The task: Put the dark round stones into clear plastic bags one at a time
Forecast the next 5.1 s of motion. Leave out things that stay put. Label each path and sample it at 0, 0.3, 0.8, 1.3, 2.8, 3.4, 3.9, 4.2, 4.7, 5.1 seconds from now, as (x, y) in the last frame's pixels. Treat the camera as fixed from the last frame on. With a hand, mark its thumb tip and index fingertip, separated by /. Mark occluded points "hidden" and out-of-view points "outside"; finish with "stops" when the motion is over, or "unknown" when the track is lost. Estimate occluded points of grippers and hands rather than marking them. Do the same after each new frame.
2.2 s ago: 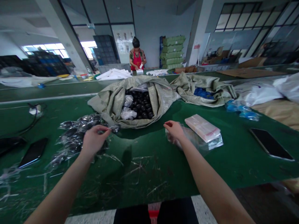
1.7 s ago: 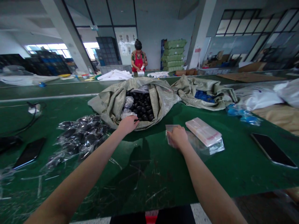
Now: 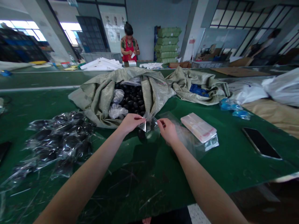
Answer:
small clear plastic bag: (149, 125) (151, 128) (152, 127) (139, 116) (147, 129) (149, 125) (127, 102) (127, 101) (130, 100) (132, 101)
left hand: (147, 121)/(146, 122) (151, 125)/(152, 126) (152, 124)/(154, 124) (150, 124)/(148, 122) (146, 125)/(149, 124) (147, 123)/(146, 127) (128, 107)/(126, 115) (130, 109)/(129, 114) (130, 110)/(129, 115) (128, 108)/(125, 115)
right hand: (157, 122)/(156, 121) (153, 122)/(152, 122) (156, 121)/(153, 121) (152, 124)/(149, 122) (152, 124)/(150, 125) (153, 122)/(152, 123) (138, 104)/(137, 107) (136, 107)/(136, 110) (138, 107)/(138, 110) (140, 105)/(141, 108)

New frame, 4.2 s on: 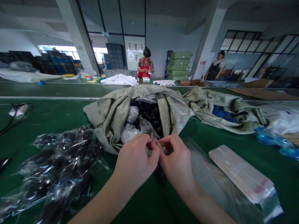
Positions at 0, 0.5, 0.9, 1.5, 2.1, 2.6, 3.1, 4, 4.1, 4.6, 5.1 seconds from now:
dark round stone: (160, 174) (160, 174) (160, 174) (160, 174) (160, 174) (160, 174) (159, 170) (172, 156) (171, 154) stops
small clear plastic bag: (149, 132) (155, 132) (158, 134) (155, 136) (158, 142) (159, 137) (158, 139) (161, 144) (162, 143) (160, 142) (160, 146)
left hand: (154, 144)/(151, 152) (155, 147)/(152, 155) (152, 144)/(148, 155) (146, 141)/(143, 147) (152, 142)/(153, 143) (155, 142)/(155, 137) (154, 141)/(154, 137) (157, 146)/(158, 146) stops
right hand: (160, 142)/(161, 146) (164, 142)/(166, 148) (168, 141)/(169, 146) (163, 143)/(166, 147) (164, 147)/(166, 151) (165, 147)/(167, 151) (159, 174)/(158, 166) (167, 152)/(167, 157) (162, 149)/(165, 155) (163, 146)/(163, 152) (164, 148)/(164, 152)

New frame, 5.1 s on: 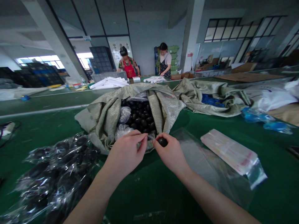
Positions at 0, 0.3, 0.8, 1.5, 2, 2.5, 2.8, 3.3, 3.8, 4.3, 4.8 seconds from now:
dark round stone: (162, 142) (164, 143) (173, 152) (188, 158) (185, 160) (174, 172) (170, 171) (167, 166) (167, 152) (165, 155) (156, 173)
small clear plastic bag: (151, 138) (151, 136) (159, 150) (166, 155) (165, 158) (166, 165) (167, 167) (167, 165) (166, 155) (164, 157) (155, 170)
left hand: (146, 139)/(148, 140) (146, 139)/(148, 142) (154, 147)/(154, 157) (161, 151)/(161, 161) (162, 153)/(162, 163) (164, 154)/(163, 164) (164, 155)/(163, 165) (165, 155)/(160, 161) (161, 152)/(157, 150) (158, 151)/(156, 154) (150, 159)/(148, 163)
right hand: (154, 140)/(155, 143) (156, 141)/(158, 142) (166, 151)/(165, 148) (188, 166)/(185, 147) (186, 168)/(188, 151) (176, 181)/(178, 167) (170, 177)/(169, 167) (168, 171)/(165, 161) (167, 157)/(164, 147) (164, 153)/(164, 147) (167, 162)/(164, 164)

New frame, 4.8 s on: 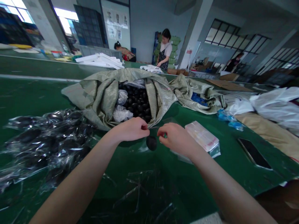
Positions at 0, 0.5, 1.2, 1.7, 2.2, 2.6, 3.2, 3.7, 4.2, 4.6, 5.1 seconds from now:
dark round stone: (151, 143) (143, 141) (145, 138) (145, 137) (148, 130) (154, 131) (158, 133) (155, 130) (155, 133) stops
small clear plastic bag: (150, 141) (142, 140) (144, 136) (144, 136) (147, 131) (153, 132) (157, 134) (156, 129) (157, 130) (155, 133) (156, 134)
left hand: (148, 133)/(145, 137) (144, 134)/(141, 137) (143, 126)/(140, 126) (144, 133)/(147, 134) (142, 123)/(143, 125) (148, 123)/(150, 125) (151, 125)/(153, 127) (151, 119)/(152, 121) (151, 123)/(153, 122) (150, 128)/(149, 123) (148, 123)/(147, 123)
right hand: (160, 136)/(157, 138) (156, 143)/(153, 142) (150, 137)/(149, 136) (151, 136)/(150, 136) (156, 130)/(155, 130) (160, 128)/(160, 130) (163, 127)/(162, 129) (168, 124)/(166, 125) (167, 126)/(169, 124) (164, 128)/(164, 125) (164, 126)/(163, 126)

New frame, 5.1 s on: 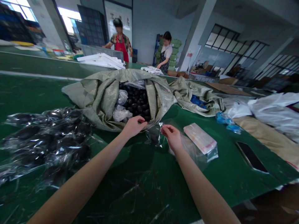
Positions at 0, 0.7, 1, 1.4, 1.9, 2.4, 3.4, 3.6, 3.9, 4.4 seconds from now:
dark round stone: (155, 135) (156, 141) (155, 141) (154, 141) (154, 141) (155, 141) (154, 138) stops
small clear plastic bag: (155, 134) (156, 140) (155, 140) (155, 141) (155, 141) (156, 141) (154, 137) stops
left hand: (148, 123)/(147, 123) (155, 129)/(153, 130) (155, 128)/(153, 129) (154, 128)/(155, 127) (156, 131)/(153, 131) (153, 129)/(154, 129) (150, 132)/(149, 133) (148, 131)/(148, 135) (147, 131)/(147, 134) (147, 135)/(146, 133)
right hand: (163, 127)/(162, 127) (158, 131)/(154, 130) (157, 131)/(154, 130) (158, 130)/(155, 129) (158, 131)/(154, 129) (158, 131)/(155, 130) (164, 127)/(164, 127) (161, 129)/(162, 127) (158, 134)/(159, 133) (159, 133)/(160, 132)

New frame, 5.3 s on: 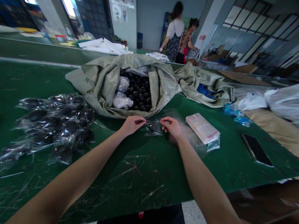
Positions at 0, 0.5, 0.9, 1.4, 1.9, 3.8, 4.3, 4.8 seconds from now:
dark round stone: (153, 128) (154, 128) (154, 129) (156, 128) (155, 128) (76, 112) hidden hidden
small clear plastic bag: (153, 128) (154, 128) (154, 129) (156, 128) (155, 128) (77, 112) hidden hidden
left hand: (146, 123)/(146, 123) (146, 124)/(148, 125) (145, 126)/(147, 125) (145, 127)/(148, 128) (145, 127)/(147, 128) (78, 115)/(77, 110) (139, 99)/(143, 95) (148, 101)/(146, 95)
right hand: (160, 122)/(160, 121) (161, 122)/(161, 122) (160, 123)/(161, 122) (161, 123)/(161, 122) (161, 127)/(162, 121) (168, 117)/(167, 118) (167, 124)/(170, 125) (171, 123)/(170, 124)

